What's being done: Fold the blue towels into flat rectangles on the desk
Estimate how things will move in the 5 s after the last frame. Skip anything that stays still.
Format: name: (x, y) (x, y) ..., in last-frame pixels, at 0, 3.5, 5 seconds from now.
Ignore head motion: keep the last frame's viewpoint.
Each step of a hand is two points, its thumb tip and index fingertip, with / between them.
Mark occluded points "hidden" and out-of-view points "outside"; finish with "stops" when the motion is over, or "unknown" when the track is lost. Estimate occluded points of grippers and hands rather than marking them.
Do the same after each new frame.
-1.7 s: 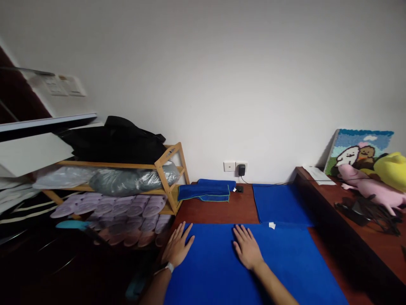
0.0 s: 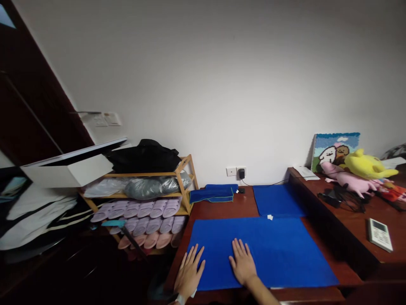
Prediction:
blue towel with white tag: (257, 250) (217, 250) (249, 273)
left hand: (203, 260)/(203, 246) (185, 258)/(183, 253) (200, 286)/(200, 282)
right hand: (230, 256)/(232, 241) (197, 228)/(193, 222) (293, 234)/(290, 234)

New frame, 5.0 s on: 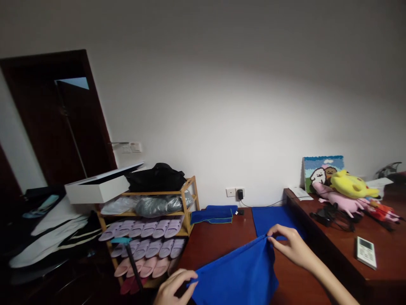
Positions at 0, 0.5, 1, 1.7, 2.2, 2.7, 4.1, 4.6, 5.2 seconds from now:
blue towel with white tag: (238, 278) (243, 281) (244, 277) (240, 268) (247, 280) (250, 266) (233, 266) (232, 261) (232, 261)
left hand: (196, 279)/(196, 279) (196, 261)/(193, 261) (199, 247)/(198, 241) (199, 242)/(200, 242) (204, 248)/(205, 249) (210, 254)/(213, 256) (200, 290)/(200, 293) unknown
right hand: (270, 237)/(269, 240) (294, 252)/(297, 255) (292, 249)/(295, 251) (297, 248)/(290, 251) (295, 252)/(287, 251) (286, 221)/(282, 220) (256, 301)/(255, 285) (253, 253)/(254, 245) (251, 246)/(254, 238)

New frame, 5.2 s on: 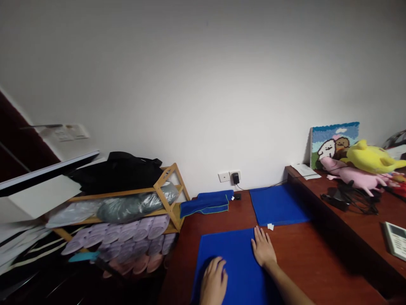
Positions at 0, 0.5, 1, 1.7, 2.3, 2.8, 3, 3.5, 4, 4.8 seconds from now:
left hand: (228, 264)/(232, 253) (238, 245)/(235, 233) (211, 244)/(206, 234) (237, 246)/(233, 233) (215, 246)/(209, 235) (215, 245)/(210, 234) (215, 245)/(209, 234) (250, 257)/(248, 241) (215, 271)/(207, 255) (253, 280)/(250, 259)
right hand: (252, 239)/(255, 228) (253, 242)/(255, 230) (252, 241)/(255, 229) (253, 241)/(255, 230) (252, 241)/(254, 229) (252, 244)/(254, 232) (251, 243)/(254, 232) (253, 245)/(255, 232) (254, 244)/(256, 232) (260, 281)/(261, 261)

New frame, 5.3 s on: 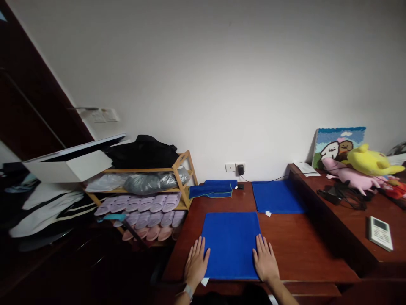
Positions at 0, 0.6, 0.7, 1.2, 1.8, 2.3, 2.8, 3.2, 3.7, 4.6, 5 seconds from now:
left hand: (210, 248)/(206, 236) (209, 250)/(204, 238) (208, 250)/(203, 238) (206, 251)/(203, 237) (234, 233)/(232, 220) (222, 219)/(219, 211) (222, 217)/(218, 208) (240, 223)/(236, 214) (213, 223)/(207, 216) (241, 234)/(241, 222) (221, 242)/(215, 231)
right hand: (253, 249)/(257, 236) (254, 249)/(257, 237) (254, 249)/(257, 236) (249, 220)/(252, 212) (249, 219)/(252, 212) (250, 219)/(252, 212) (250, 219)/(252, 211) (250, 220)/(252, 212) (251, 220)/(253, 212) (250, 232)/(253, 222) (250, 231)/(254, 222)

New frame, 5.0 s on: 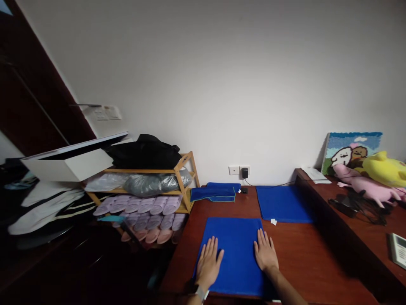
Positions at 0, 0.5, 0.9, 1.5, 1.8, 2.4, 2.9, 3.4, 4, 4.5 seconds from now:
left hand: (224, 253)/(218, 239) (215, 256)/(209, 242) (212, 256)/(208, 242) (250, 265)/(248, 248) (212, 258)/(208, 243) (212, 258)/(207, 243) (233, 245)/(229, 230) (222, 226)/(217, 218) (215, 229)/(210, 220) (215, 229)/(210, 220)
right hand: (255, 242)/(258, 231) (256, 245)/(259, 234) (255, 269)/(258, 254) (256, 271)/(259, 256) (256, 272)/(259, 256) (252, 230)/(256, 220) stops

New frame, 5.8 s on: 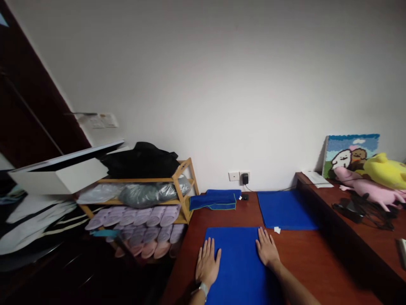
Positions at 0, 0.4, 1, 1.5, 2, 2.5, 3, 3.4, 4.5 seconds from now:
left hand: (220, 251)/(212, 240) (218, 250)/(211, 239) (259, 276)/(257, 257) (209, 278)/(200, 262) (207, 281)/(206, 265) (262, 282)/(257, 262) (209, 281)/(203, 263) (209, 282)/(203, 263) (253, 247)/(252, 234)
right hand: (257, 241)/(259, 230) (259, 271)/(263, 255) (262, 275)/(262, 257) (260, 273)/(264, 256) (259, 285)/(261, 267) (260, 285)/(261, 267) (261, 290)/(265, 270) (259, 252)/(260, 239) (255, 243)/(258, 231)

